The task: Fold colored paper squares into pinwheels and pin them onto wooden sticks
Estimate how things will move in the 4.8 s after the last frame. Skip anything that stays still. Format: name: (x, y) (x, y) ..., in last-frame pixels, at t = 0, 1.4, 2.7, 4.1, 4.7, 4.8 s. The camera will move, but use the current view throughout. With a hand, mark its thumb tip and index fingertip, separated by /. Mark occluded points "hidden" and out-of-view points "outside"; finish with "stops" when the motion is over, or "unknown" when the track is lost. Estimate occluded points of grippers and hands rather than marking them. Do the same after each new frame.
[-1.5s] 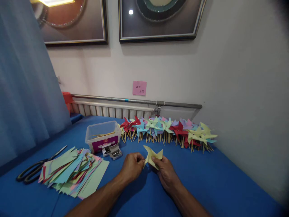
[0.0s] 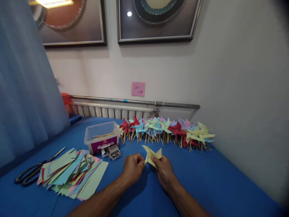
yellow paper pinwheel on a stick: (152, 156) (149, 147) (149, 146) (150, 147) (149, 144) (149, 144)
right hand: (150, 154)/(150, 152) (155, 150)/(155, 152) (161, 148)/(159, 145) (162, 146)/(162, 152) (150, 154)/(153, 160) (149, 155)/(151, 161)

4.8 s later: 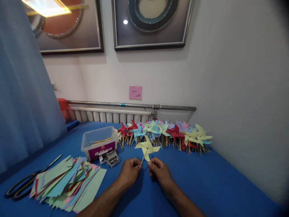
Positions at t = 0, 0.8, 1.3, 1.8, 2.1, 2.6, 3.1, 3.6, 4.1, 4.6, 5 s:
yellow paper pinwheel on a stick: (147, 148) (146, 148) (146, 147) (145, 147) (149, 149) (151, 147) (154, 148) (182, 136) (178, 135) (177, 135) (176, 135)
left hand: (142, 166)/(141, 168) (145, 166)/(142, 167) (145, 166)/(141, 167) (145, 164)/(143, 168) (149, 167)/(145, 171) (145, 169)/(144, 175) (146, 173)/(145, 178) (146, 176)/(146, 182) stops
right hand: (147, 160)/(150, 166) (143, 166)/(139, 168) (143, 167)/(140, 170) (143, 165)/(141, 167) (144, 163)/(145, 166) (146, 163)/(147, 166) (152, 163)/(151, 167) (181, 148)/(179, 149) (179, 146)/(177, 147) (179, 146)/(177, 147) (177, 148)/(176, 150)

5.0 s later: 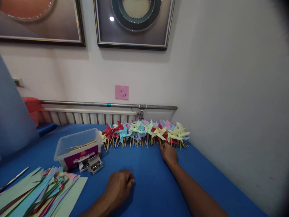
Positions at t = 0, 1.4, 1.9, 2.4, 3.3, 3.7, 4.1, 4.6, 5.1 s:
light green paper square: (16, 192) (16, 192) (16, 192) (16, 192) (18, 188) (15, 186) (10, 180) (10, 167) (128, 156)
red paper square: hidden hidden hidden hidden hidden (20, 192) (24, 185) (30, 182) (30, 182)
right hand: (161, 145)/(160, 147) (120, 190)/(117, 194) (122, 186)/(121, 191) (123, 182)/(123, 188) (122, 181)/(124, 190) (122, 181)/(124, 190) (122, 181)/(124, 190) (121, 182)/(123, 190) (139, 154)/(128, 153)

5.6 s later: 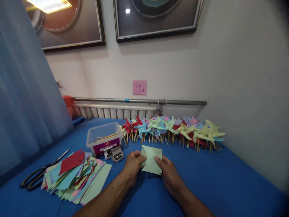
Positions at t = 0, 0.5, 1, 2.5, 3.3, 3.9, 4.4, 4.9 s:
left hand: (149, 156)/(144, 157) (147, 154)/(143, 156) (149, 161)/(153, 160) (152, 160)/(147, 162) (149, 161)/(146, 161) (151, 159)/(146, 162) (151, 158)/(147, 161) (150, 160)/(144, 162)
right hand: (154, 155)/(150, 154) (153, 156)/(149, 154) (153, 156)/(151, 158) (152, 157)/(151, 156) (151, 158)/(150, 157) (151, 157)/(149, 156) (152, 157)/(150, 155) (149, 159)/(147, 158)

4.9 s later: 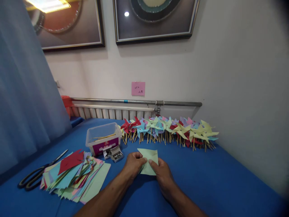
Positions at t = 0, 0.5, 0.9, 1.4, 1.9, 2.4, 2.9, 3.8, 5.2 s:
left hand: (148, 158)/(143, 160) (149, 161)/(143, 162) (148, 161)/(144, 162) (148, 161)/(143, 162) (151, 158)/(144, 162) (150, 159)/(143, 161) (150, 158)/(144, 162) (144, 155)/(138, 156) (148, 158)/(142, 160)
right hand: (147, 158)/(146, 156) (157, 149)/(148, 156) (149, 157)/(151, 158) (148, 155)/(151, 158) (149, 156)/(152, 158) (149, 157)/(150, 155) (150, 157)/(151, 155) (149, 158)/(150, 146) (148, 159)/(151, 164)

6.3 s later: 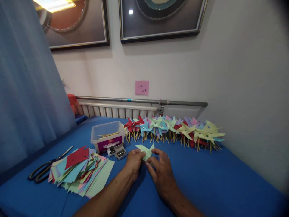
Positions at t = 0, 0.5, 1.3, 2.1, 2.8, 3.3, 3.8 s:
light green paper square: (147, 152) (149, 153) (150, 154) (153, 160) (153, 160) (157, 157) (157, 159)
left hand: (147, 152)/(142, 154) (148, 154)/(143, 156) (149, 153)/(144, 157) (156, 156)/(149, 160) (155, 157)/(149, 160) (152, 160)/(153, 155) (150, 158)/(153, 159)
right hand: (149, 162)/(147, 163) (150, 158)/(153, 166) (151, 157)/(154, 165) (151, 155)/(152, 157) unknown

